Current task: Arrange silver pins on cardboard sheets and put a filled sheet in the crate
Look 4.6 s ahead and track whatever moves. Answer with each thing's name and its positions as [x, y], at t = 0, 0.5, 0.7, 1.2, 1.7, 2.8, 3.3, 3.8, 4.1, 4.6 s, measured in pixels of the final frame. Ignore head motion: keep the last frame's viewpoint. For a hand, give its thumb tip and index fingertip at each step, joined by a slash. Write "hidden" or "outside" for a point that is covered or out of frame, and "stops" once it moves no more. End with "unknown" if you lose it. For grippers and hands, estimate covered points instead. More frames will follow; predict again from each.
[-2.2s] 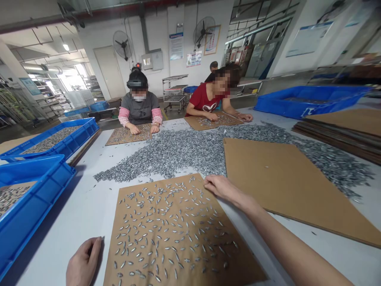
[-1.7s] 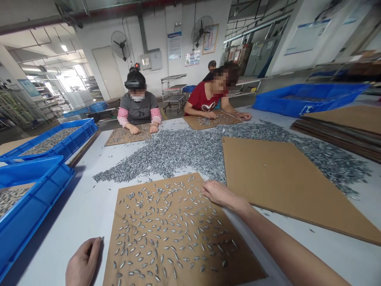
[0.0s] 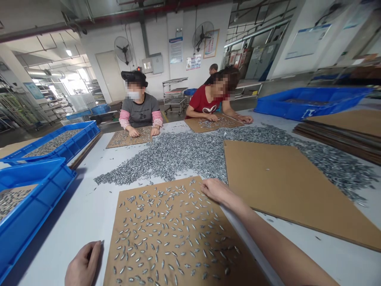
right hand: [204, 188]/[206, 193] [202, 187]/[203, 191] [200, 183]/[199, 186] [197, 183]/[198, 187] [196, 180]/[198, 184] [194, 181]/[196, 185] [193, 184]/[191, 186] [193, 181]/[191, 182] [195, 180]/[195, 182] [198, 181]/[199, 184]

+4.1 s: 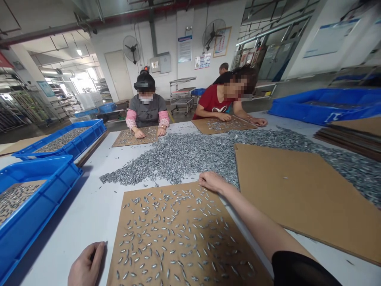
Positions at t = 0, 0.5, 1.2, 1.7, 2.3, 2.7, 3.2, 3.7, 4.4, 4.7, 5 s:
right hand: [202, 183]/[203, 186] [206, 185]/[207, 188] [205, 195]/[208, 200] [204, 198]/[206, 203] [207, 192]/[209, 198] [204, 200]/[204, 204] [209, 200]/[210, 205] [209, 202]/[210, 207] [212, 208]/[210, 211] [218, 195]/[218, 199] [211, 208]/[213, 214]

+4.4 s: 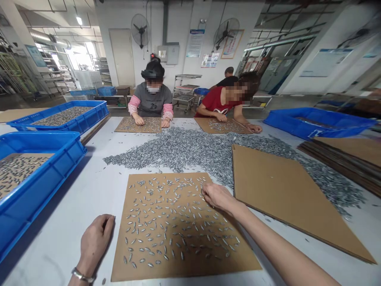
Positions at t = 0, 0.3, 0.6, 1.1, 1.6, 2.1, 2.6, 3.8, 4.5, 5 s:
left hand: [111, 217]/[113, 222] [112, 218]/[113, 222] [112, 218]/[113, 223] [112, 218]/[114, 223] [113, 219]/[114, 223] [113, 219]/[114, 223] [113, 219]/[115, 224] [173, 196]/[172, 200] [180, 198]/[179, 201] [180, 199]/[179, 201]
right hand: [209, 194]/[206, 197] [216, 183]/[215, 188] [209, 194]/[209, 200] [200, 192]/[199, 196] [199, 196]/[201, 202] [197, 199]/[199, 204] [195, 200]/[197, 204] [180, 193]/[182, 198] [198, 193]/[198, 196] [195, 197]/[196, 200]

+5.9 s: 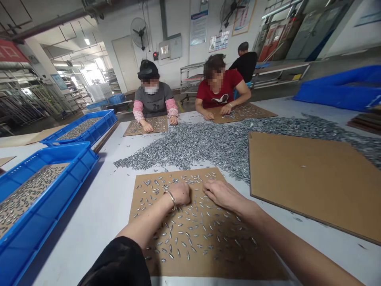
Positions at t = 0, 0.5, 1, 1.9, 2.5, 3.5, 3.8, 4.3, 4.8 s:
left hand: [186, 199]/[187, 198] [168, 192]/[170, 196] [182, 198]/[181, 201] [166, 189]/[168, 194] [163, 194]/[166, 199] [170, 201]/[172, 203] [170, 197]/[172, 201] [149, 196]/[151, 199] [159, 200]/[161, 203]
right hand: [207, 189]/[208, 196] [192, 193]/[194, 198] [193, 193]/[196, 197] [188, 191]/[192, 198] [185, 193]/[188, 198] [181, 202]/[184, 207] [181, 201]/[185, 207] [177, 201]/[179, 205] [168, 199]/[172, 204]

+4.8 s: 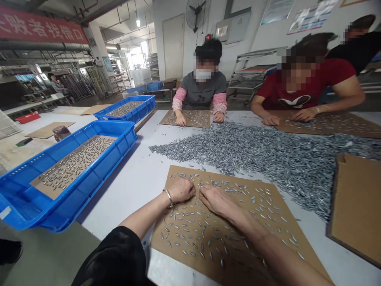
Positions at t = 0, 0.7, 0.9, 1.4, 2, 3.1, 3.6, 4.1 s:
cardboard sheet covered with silver pins: [219, 216] [219, 216] [219, 216] [219, 216] [219, 216] [211, 210] [214, 213] [211, 224]
left hand: [192, 192]/[192, 195] [196, 193]/[195, 194] [191, 187]/[190, 190] [177, 186]/[178, 191] [174, 183]/[174, 189] [161, 178]/[161, 184] [161, 183]/[159, 189] [156, 188]/[154, 196]
right hand: [201, 194]/[204, 200] [204, 197]/[206, 202] [208, 193]/[209, 199] [201, 198]/[204, 205] [201, 194]/[201, 200] [336, 278]/[317, 273] outside outside

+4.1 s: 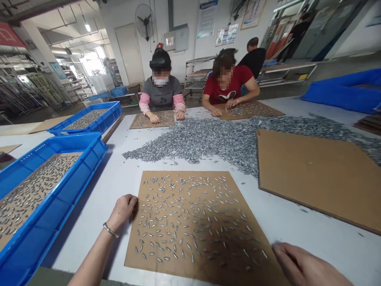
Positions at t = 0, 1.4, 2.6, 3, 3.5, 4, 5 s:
left hand: [136, 197]/[136, 206] [166, 190]/[168, 196] [170, 191]/[171, 194] [155, 186]/[157, 191] [151, 189]/[153, 195] [159, 191]/[162, 194] [155, 188]/[156, 192]
right hand: [275, 248]/[273, 255] [181, 191]/[182, 197] [187, 188]/[191, 194] [185, 193]/[190, 198] [184, 198]/[185, 203] [181, 194]/[184, 200] [170, 191]/[174, 197]

